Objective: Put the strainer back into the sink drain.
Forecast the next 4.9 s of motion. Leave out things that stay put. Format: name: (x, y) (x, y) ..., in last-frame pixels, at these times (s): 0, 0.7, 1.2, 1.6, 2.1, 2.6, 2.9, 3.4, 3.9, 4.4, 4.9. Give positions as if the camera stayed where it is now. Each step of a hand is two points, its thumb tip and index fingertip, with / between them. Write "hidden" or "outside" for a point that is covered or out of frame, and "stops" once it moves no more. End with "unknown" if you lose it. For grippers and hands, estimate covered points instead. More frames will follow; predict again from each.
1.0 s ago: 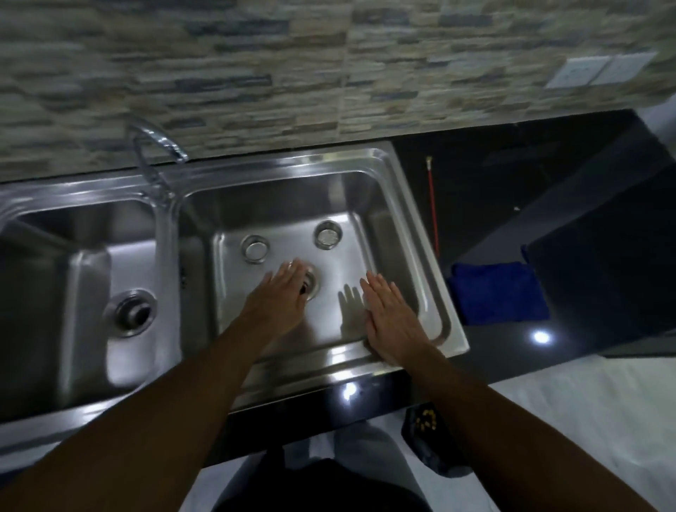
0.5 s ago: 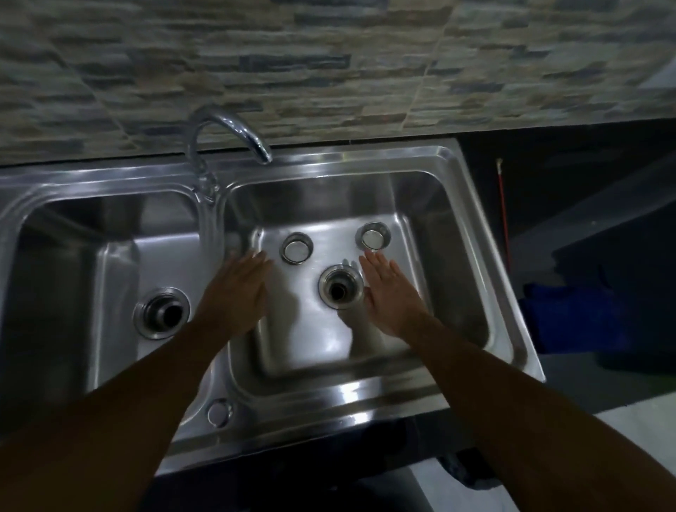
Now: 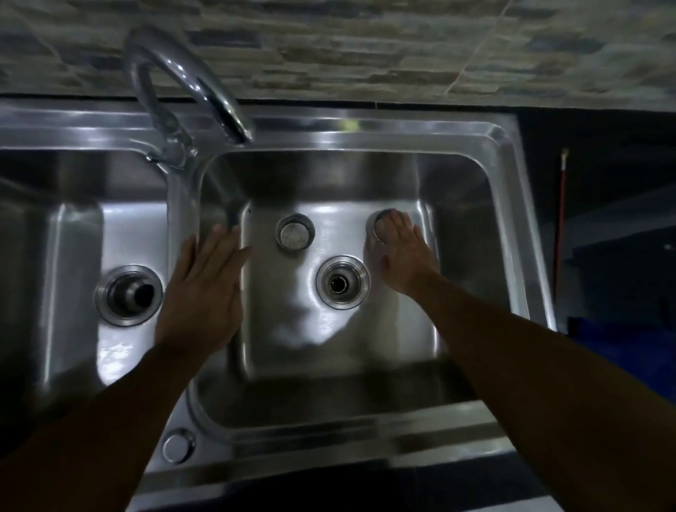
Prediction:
round metal sink strainer: (387, 226) (351, 267) (340, 282) (340, 283) hidden hidden hidden (327, 284) stops
round metal sink strainer: (295, 233) (295, 233) (295, 233) (295, 233) (295, 233) (293, 258) (248, 262) (74, 274) (109, 294) (124, 295) (121, 298)
left hand: (233, 276)/(244, 246) (221, 261)/(205, 222) (220, 256)/(205, 220) (219, 256)/(208, 219) (218, 257)/(203, 219) (209, 263)/(200, 217) (70, 278)/(77, 235) outside outside stops
right hand: (384, 256)/(390, 213) (346, 291)/(351, 243) (332, 304)/(344, 259) (334, 303)/(346, 268) (293, 273)/(303, 229) (280, 283)/(298, 233) (218, 288)/(249, 231) (43, 313)/(64, 243) (98, 325)/(94, 269) (119, 323)/(123, 270) (122, 319)/(119, 274)

